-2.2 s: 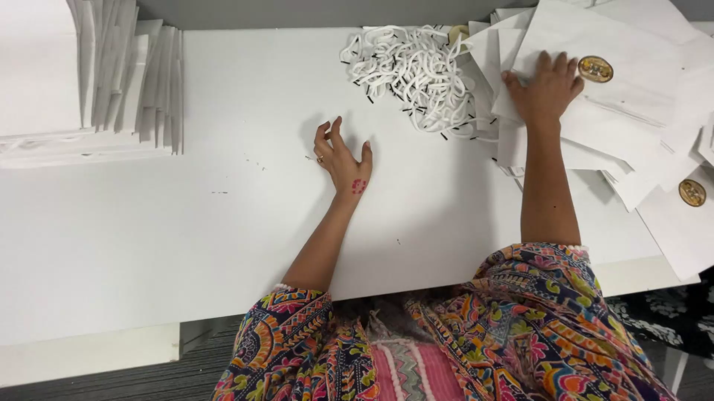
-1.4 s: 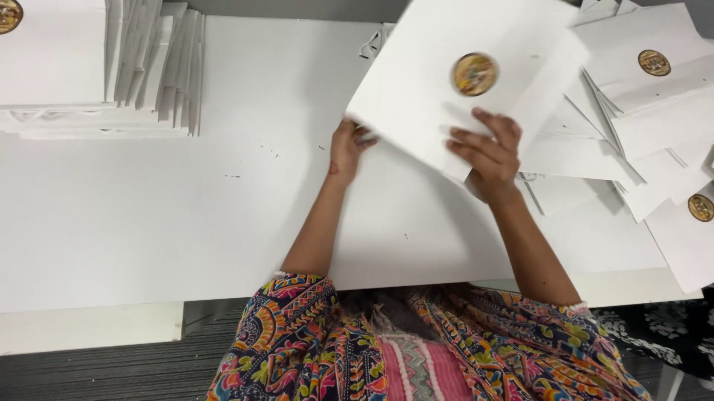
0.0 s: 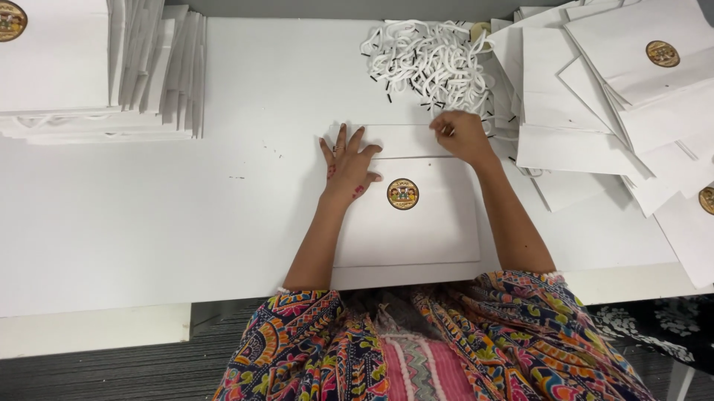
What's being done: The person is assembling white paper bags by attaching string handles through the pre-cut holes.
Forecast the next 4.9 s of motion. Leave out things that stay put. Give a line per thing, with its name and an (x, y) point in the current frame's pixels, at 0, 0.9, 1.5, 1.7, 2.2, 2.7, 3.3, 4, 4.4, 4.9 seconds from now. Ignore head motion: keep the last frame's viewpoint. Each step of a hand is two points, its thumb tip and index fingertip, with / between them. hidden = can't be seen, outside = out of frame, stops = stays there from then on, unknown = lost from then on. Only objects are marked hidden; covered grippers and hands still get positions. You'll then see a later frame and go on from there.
white paper bag with round logo: (406, 196) (403, 187) stops
white string handle with black tips: hidden (503, 81) (410, 119) (408, 122) (430, 177) (430, 173) (429, 173) (430, 172) (435, 175) (436, 176)
left hand: (381, 182)/(379, 152) (381, 156)/(369, 144) (370, 162)/(368, 146) (364, 162)/(366, 147) (367, 161)/(370, 147) (365, 162)/(368, 146) (365, 162)/(368, 147) (365, 161)/(369, 150) (364, 159)/(370, 151) (362, 148)/(373, 140)
right hand: (438, 134)/(434, 128) (537, 56)/(537, 63) (391, 137)/(383, 126) (397, 141)/(391, 137) (406, 164)/(405, 162) (380, 158)/(380, 154) (378, 156)/(380, 153) (376, 156)/(380, 156) (371, 157)/(383, 147) (369, 156)/(383, 156)

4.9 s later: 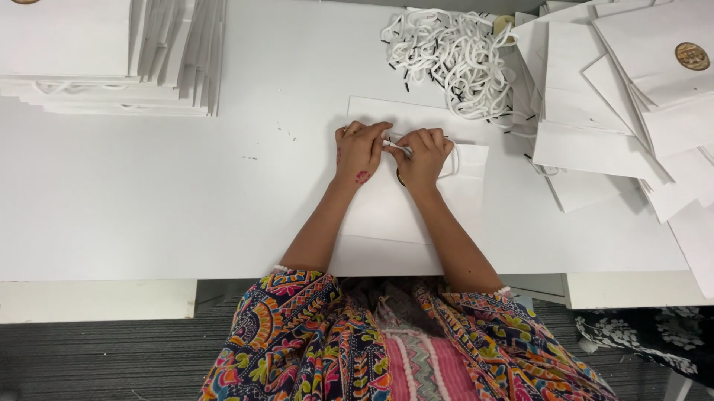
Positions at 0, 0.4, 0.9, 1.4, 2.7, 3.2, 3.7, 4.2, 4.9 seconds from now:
white string handle with black tips: (453, 170) (455, 171) (455, 171) (452, 168) (426, 155) (437, 158) (361, 214) (367, 207) (422, 166)
left hand: (379, 136)/(390, 128) (388, 145)/(388, 147) (382, 138)/(380, 137) (377, 137)/(377, 137) (402, 140)/(394, 162) (402, 172)/(380, 169) (413, 204)/(417, 169) (384, 155)/(391, 153) (395, 199)/(405, 160)
right hand: (385, 145)/(399, 146) (391, 149)/(399, 151) (384, 152)/(396, 143) (392, 150)/(400, 145) (459, 127)/(461, 131) (515, 122)/(509, 123) (479, 118)/(475, 116) (384, 201)/(378, 183) (481, 118)/(477, 115)

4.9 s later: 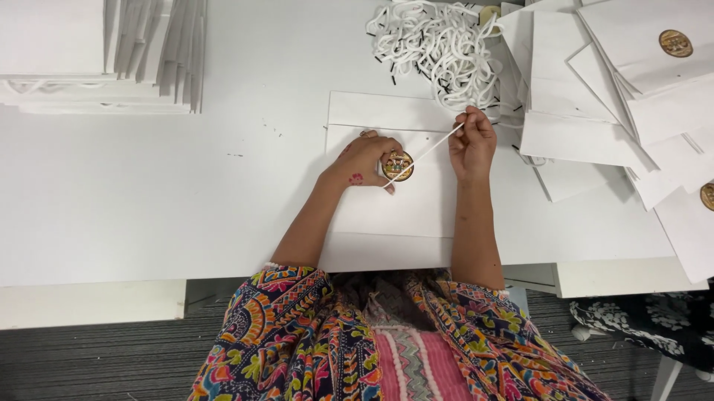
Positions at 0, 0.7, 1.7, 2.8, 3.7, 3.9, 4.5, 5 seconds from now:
white string handle with black tips: (415, 163) (415, 162) (426, 173) (416, 174) (413, 174) (414, 174) (405, 175) (398, 178)
left hand: (388, 197)/(398, 157) (387, 197)/(400, 155) (421, 163)/(410, 124) (420, 162)/(411, 126) (418, 145)/(417, 145) (418, 144)/(417, 146) (420, 144)/(414, 141) (416, 138)/(409, 137)
right hand: (473, 113)/(469, 110) (470, 114)/(468, 113) (440, 132)/(444, 130) (428, 136)/(433, 128) (438, 147)/(436, 135) (428, 143)/(432, 140) (437, 131)/(432, 123) (423, 148)/(428, 148)

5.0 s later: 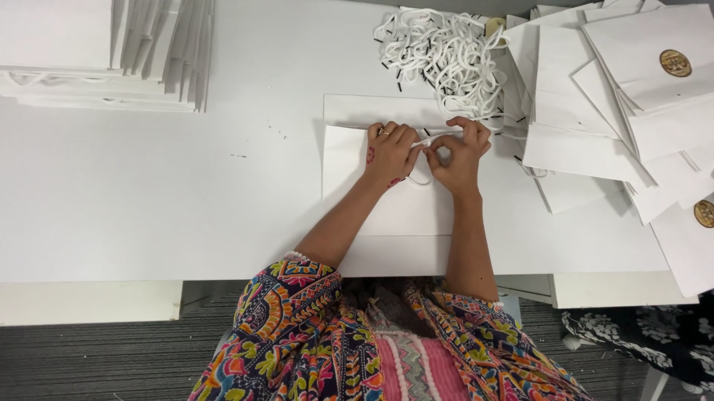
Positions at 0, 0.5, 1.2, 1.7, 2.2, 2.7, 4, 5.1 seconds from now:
white paper bag with round logo: (395, 166) (393, 165) (399, 173) (397, 181) (393, 152) (392, 146) stops
white string handle with black tips: (423, 183) (421, 192) (392, 178) stops
white string handle with black tips: hidden hidden hidden hidden (452, 95) (421, 94) (407, 88) (394, 102)
left hand: (421, 143)/(414, 142) (419, 142)/(413, 140) (402, 161)/(382, 135) (393, 177)/(378, 143) (376, 142)/(375, 128) (372, 145)/(373, 136) (364, 147)/(366, 135) (365, 143)/(365, 138)
right hand: (427, 154)/(432, 154) (436, 161)/(439, 159) (449, 123)/(453, 131) (403, 91)/(410, 93) (469, 64)/(476, 51) (449, 90)/(446, 88) (379, 105)/(378, 101) (376, 131)/(370, 127)

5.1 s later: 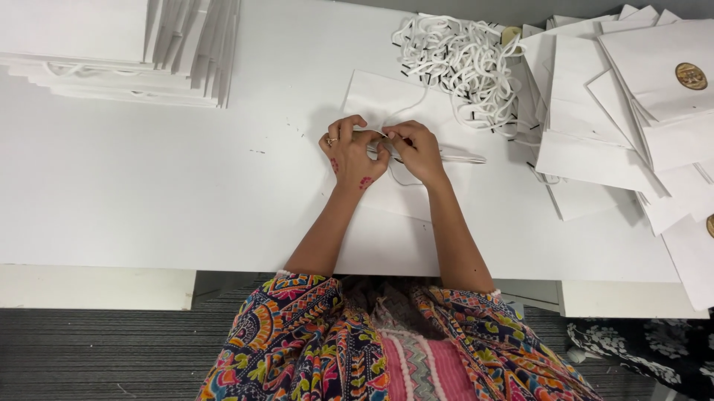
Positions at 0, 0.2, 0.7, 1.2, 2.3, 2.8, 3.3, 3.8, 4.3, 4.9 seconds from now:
white paper bag with round logo: (411, 150) (412, 149) (413, 149) (415, 150) (405, 152) (403, 150) (407, 153) (409, 153) (395, 151) (394, 149)
white string handle with black tips: (411, 107) (413, 105) (415, 106) (411, 104) (432, 122) (410, 117) (415, 116) (411, 114) (413, 131) (422, 124)
left hand: (380, 147)/(380, 142) (382, 144)/(381, 142) (384, 144)/(381, 141) (379, 142)/(376, 143) (398, 159)/(403, 154) (398, 163)/(409, 148) (402, 159)/(422, 149) (423, 179)/(425, 149) (399, 152)/(402, 138) (419, 147)/(415, 122)
right hand: (391, 135)/(385, 130) (392, 134)/(386, 122) (394, 140)/(387, 131) (399, 137)/(386, 128) (467, 120)/(468, 97) (443, 131)/(443, 120) (451, 156)/(445, 145) (448, 148)/(447, 144) (445, 125)/(443, 118) (448, 115)/(451, 110)

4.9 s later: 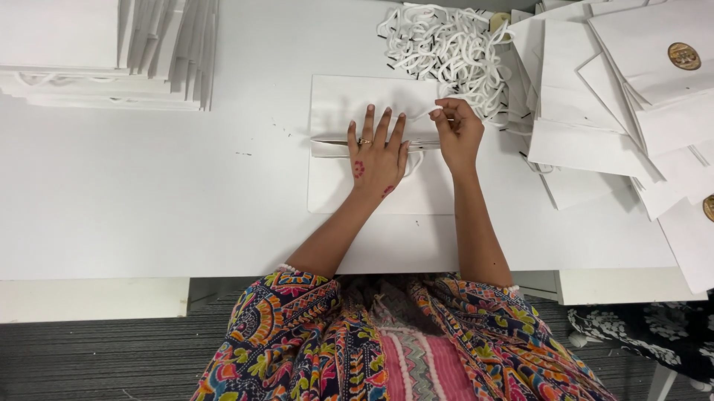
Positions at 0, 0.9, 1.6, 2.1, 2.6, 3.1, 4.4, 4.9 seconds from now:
white string handle with black tips: (411, 118) (412, 125) (407, 126) (385, 114) stops
left hand: (408, 141)/(403, 116) (406, 147)/(406, 142) (406, 153)/(408, 137) (406, 154)/(407, 136) stops
right hand: (435, 108)/(438, 103) (425, 119)/(427, 113) (422, 128)/(422, 123) (425, 129)/(423, 125) (424, 131)/(421, 127) (426, 128)/(422, 131) (425, 131)/(425, 126) (429, 130)/(430, 131)

